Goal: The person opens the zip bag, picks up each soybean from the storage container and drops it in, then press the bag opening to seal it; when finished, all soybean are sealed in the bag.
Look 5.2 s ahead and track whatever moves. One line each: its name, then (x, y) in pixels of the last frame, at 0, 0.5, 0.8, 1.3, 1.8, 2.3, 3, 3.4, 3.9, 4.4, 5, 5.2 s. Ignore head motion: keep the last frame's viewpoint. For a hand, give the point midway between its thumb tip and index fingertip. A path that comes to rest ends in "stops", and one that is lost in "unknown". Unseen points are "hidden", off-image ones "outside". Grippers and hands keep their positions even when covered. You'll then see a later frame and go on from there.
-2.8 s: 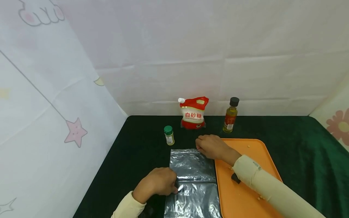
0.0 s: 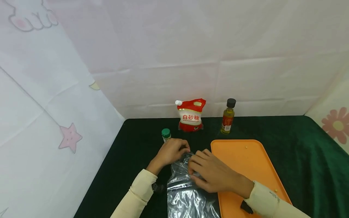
yellow soybean: (246, 147) (246, 147) (246, 147) (246, 147) (246, 147) (246, 147) (220, 145) (194, 161) hidden hidden hidden hidden
yellow soybean: hidden hidden hidden hidden hidden (228, 169) (228, 169) (228, 169) (228, 169) (226, 169) (220, 147) (220, 145)
left hand: (185, 151) (185, 150) (187, 147) (175, 165) stops
right hand: (187, 177) (186, 184) (186, 179) (190, 170) (192, 162) (240, 145) (217, 147) (192, 155) (217, 161) (221, 169) (217, 148) (216, 144)

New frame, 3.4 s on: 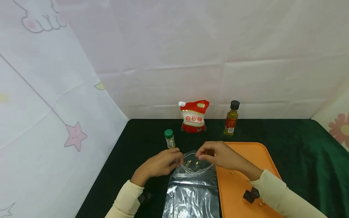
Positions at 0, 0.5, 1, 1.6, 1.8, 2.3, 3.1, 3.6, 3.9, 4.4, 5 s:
yellow soybean: (233, 173) (233, 173) (233, 173) (233, 173) (233, 173) (226, 165) (219, 156) (216, 148) (208, 150) hidden hidden
yellow soybean: (230, 172) (230, 172) (229, 171) (223, 149) (223, 147) (205, 152) hidden hidden hidden hidden hidden
right hand: (195, 157) (219, 164) (224, 171) (219, 150) (219, 146) (203, 151) (215, 156) (214, 147) (207, 149) (225, 166) (241, 179)

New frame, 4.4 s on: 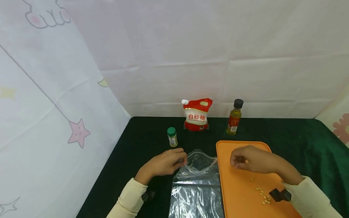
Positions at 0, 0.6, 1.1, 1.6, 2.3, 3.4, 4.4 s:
yellow soybean: (251, 180) (250, 178) (233, 153) (206, 158) hidden hidden hidden
yellow soybean: (257, 189) (257, 189) (257, 189) (255, 187) (253, 183) (256, 152) (264, 155)
right hand: (228, 165) (244, 178) (230, 154) (209, 152) (246, 182) (254, 162) (260, 156)

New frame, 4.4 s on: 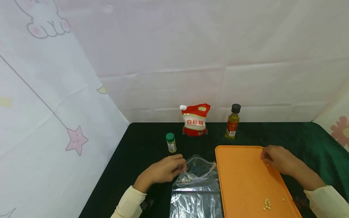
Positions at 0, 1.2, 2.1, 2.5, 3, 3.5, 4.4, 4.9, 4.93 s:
yellow soybean: (263, 159) (235, 155) hidden hidden hidden hidden hidden hidden hidden
yellow soybean: hidden hidden (248, 147) (247, 148) (236, 143) (218, 151) hidden hidden hidden
right hand: (259, 160) (233, 154) (243, 148) (244, 149) (234, 143) (216, 150) (252, 188) (260, 198) (260, 198)

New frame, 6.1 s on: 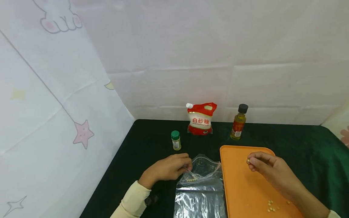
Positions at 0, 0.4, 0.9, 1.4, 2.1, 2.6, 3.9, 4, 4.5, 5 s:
yellow soybean: (248, 160) (221, 160) hidden hidden hidden hidden hidden hidden hidden hidden
yellow soybean: (272, 202) (272, 202) (272, 202) (267, 200) (255, 157) (218, 158) hidden hidden hidden hidden
yellow soybean: hidden hidden hidden hidden (267, 201) hidden (261, 199) (261, 199) (254, 193) (246, 183)
right hand: (245, 159) (219, 158) (237, 177) (265, 199) (250, 158) (217, 157) (258, 200) (256, 200) (250, 194) (246, 193)

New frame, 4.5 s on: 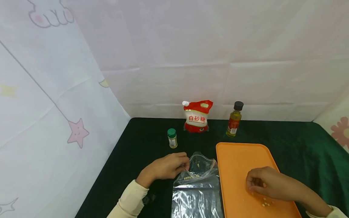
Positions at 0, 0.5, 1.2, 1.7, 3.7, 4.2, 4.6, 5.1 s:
yellow soybean: (249, 190) (242, 180) (235, 168) (236, 159) hidden hidden hidden hidden
yellow soybean: hidden hidden (265, 200) (265, 200) (253, 181) (248, 160) (218, 158) hidden
right hand: (245, 190) (241, 189) (229, 170) (232, 159) (248, 183) (244, 160) (216, 158) (229, 172)

